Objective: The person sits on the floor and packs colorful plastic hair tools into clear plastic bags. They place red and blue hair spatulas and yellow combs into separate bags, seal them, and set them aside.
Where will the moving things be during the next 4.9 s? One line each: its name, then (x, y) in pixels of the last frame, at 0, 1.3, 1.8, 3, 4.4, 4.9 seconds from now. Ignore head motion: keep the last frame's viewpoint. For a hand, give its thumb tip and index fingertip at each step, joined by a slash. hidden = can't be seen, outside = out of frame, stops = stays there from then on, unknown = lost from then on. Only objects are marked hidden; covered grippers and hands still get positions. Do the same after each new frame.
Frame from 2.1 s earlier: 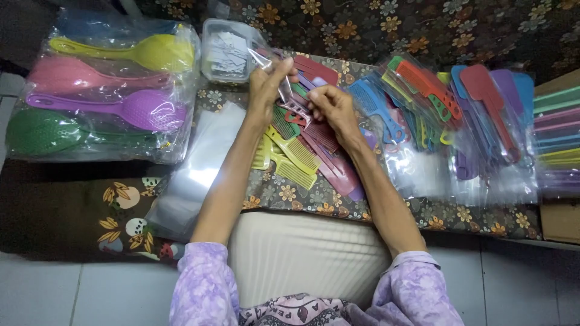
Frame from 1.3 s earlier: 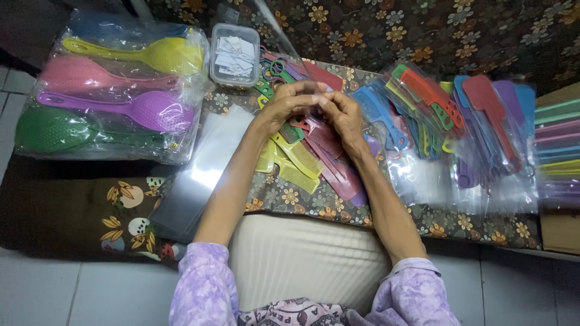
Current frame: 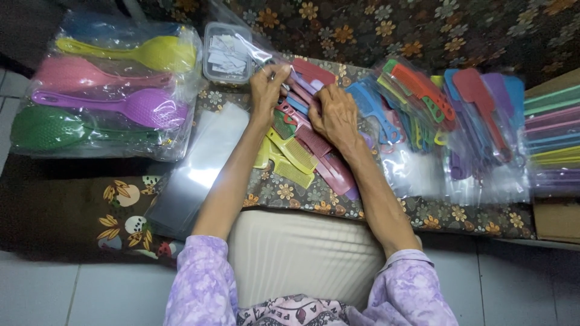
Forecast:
clear plastic bag: (254, 47) (252, 57) (239, 52) (271, 69) (279, 66) (281, 70)
red plastic spatula: (317, 78) (325, 101) (327, 103) (335, 93) (346, 101) (344, 104)
left hand: (290, 67)/(289, 71) (290, 77)/(290, 81) (295, 90)/(296, 91) (313, 111)/(311, 108) (306, 103)/(306, 101) (310, 106)/(307, 103)
right hand: (314, 107)/(320, 102) (329, 112)/(324, 111) (325, 121)/(325, 111) (323, 120)/(341, 90) (338, 110)/(330, 110) (332, 114)/(329, 107)

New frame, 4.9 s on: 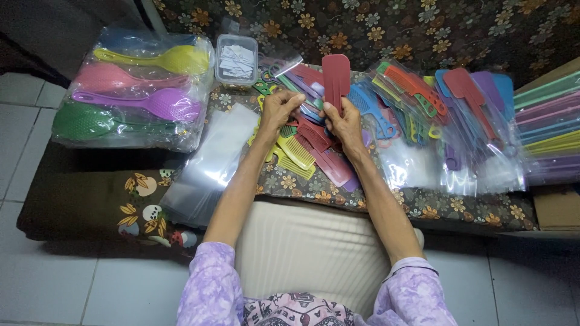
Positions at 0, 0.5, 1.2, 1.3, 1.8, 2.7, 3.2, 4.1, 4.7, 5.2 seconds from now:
clear plastic bag: (279, 65) (279, 64) (284, 69) (284, 69) (283, 70) (254, 61) (250, 61) (254, 59) (256, 58) (260, 61)
red plastic spatula: (336, 93) (336, 94) (334, 97) (334, 98) (332, 99) (337, 95) (326, 109) (325, 109) (327, 106) (327, 104)
left hand: (306, 97)/(304, 95) (308, 97)/(305, 96) (311, 104)/(314, 101) (312, 104)/(314, 102) (311, 105)/(314, 104) (286, 82)/(286, 84) (281, 79)/(283, 83) (290, 83)/(289, 89) (293, 87)/(293, 94) (299, 94)/(299, 93)
right hand: (325, 103)/(323, 98) (320, 106)/(321, 96) (317, 107)/(319, 106) (316, 107)/(318, 106) (317, 107)/(319, 105) (328, 101)/(334, 86) (314, 112)/(325, 94) (314, 112)/(325, 99) (317, 108)/(328, 95) (317, 107)/(328, 93)

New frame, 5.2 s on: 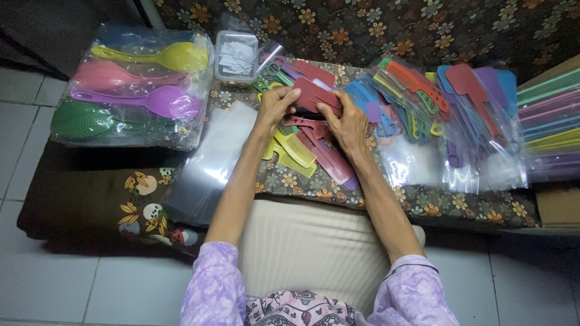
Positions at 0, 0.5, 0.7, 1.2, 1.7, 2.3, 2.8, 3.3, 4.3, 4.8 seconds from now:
red plastic spatula: (328, 101) (325, 100) (311, 87) (299, 83) (296, 81) (290, 79) (286, 77) (284, 75) (275, 68) (274, 65)
left hand: (299, 92)/(299, 91) (299, 92)/(299, 90) (283, 82)/(285, 81) (278, 75)/(279, 77) (286, 81)/(285, 87) (296, 89)/(298, 95) (300, 91)/(303, 97) (304, 94)/(306, 99) (309, 97)/(309, 103) (308, 98)/(309, 102)
right hand: (318, 105)/(329, 91) (323, 103)/(328, 92) (344, 101)/(340, 89) (347, 102)/(337, 96) (344, 103)/(335, 96) (339, 103)/(331, 94) (334, 104)/(327, 93) (328, 103)/(324, 94) (327, 101)/(325, 100) (322, 103)/(321, 97)

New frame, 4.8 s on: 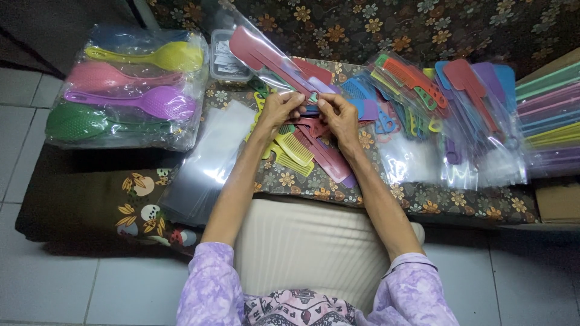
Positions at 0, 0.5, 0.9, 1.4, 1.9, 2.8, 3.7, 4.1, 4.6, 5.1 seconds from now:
left hand: (305, 96)/(306, 100) (291, 81)/(295, 91) (276, 75)/(279, 74) (283, 78)/(285, 82) (285, 78)/(284, 83) (286, 79)/(291, 84) (288, 78)/(286, 85) (289, 79)/(287, 86) (291, 82)/(290, 88) (292, 82)/(294, 86)

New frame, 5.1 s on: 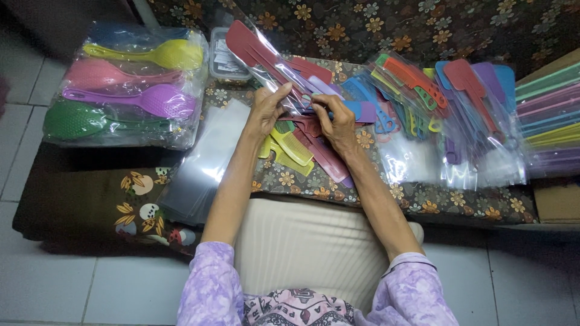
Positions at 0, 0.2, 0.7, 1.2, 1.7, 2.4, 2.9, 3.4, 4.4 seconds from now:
clear plastic bag: (258, 54) (258, 55) (258, 55) (257, 57) (262, 62) (257, 61) (255, 65) (247, 70) (254, 68)
red plastic spatula: (266, 61) (264, 61) (265, 62) (266, 63) (270, 71) (265, 67) (266, 75) (258, 77) (261, 77)
left hand: (292, 83)/(294, 87) (293, 84)/(295, 87) (293, 85)/(294, 89) (297, 88)/(296, 86) (289, 81)/(288, 89) (295, 88)/(295, 86) (297, 88)/(298, 76) (288, 81)/(290, 74) (292, 85)/(292, 76)
right hand: (313, 104)/(312, 96) (315, 103)/(314, 95) (311, 107)/(311, 93) (314, 106)/(317, 88) (317, 105)/(315, 90) (315, 106)/(314, 91) (314, 104)/(316, 100) (326, 98)/(331, 82) (320, 103)/(325, 83)

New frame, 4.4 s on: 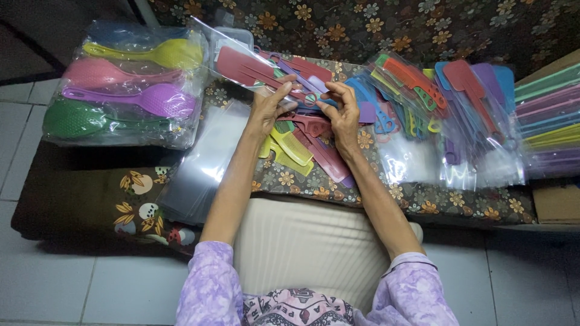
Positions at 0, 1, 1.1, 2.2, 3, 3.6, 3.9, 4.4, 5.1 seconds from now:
clear plastic bag: (256, 67) (259, 62) (259, 62) (259, 62) (273, 70) (278, 71) (281, 70) (352, 38) (481, 77)
red plastic spatula: (263, 75) (259, 66) (259, 66) (258, 65) (270, 71) (278, 71) (280, 71) (352, 38) (481, 73)
left hand: (294, 83)/(294, 75) (303, 94)/(305, 89) (304, 95)/(306, 90) (310, 100)/(312, 102) (296, 86)/(294, 92) (304, 95)/(304, 96) (307, 96)/(307, 92) (305, 99)/(308, 93) (306, 98)/(311, 95)
right hand: (321, 102)/(327, 82) (314, 112)/(316, 87) (314, 112)/(317, 88) (311, 107)/(311, 91) (309, 107)/(311, 96) (319, 97)/(323, 81) (321, 97)/(320, 93) (381, 80)/(384, 69) (500, 110)/(506, 93)

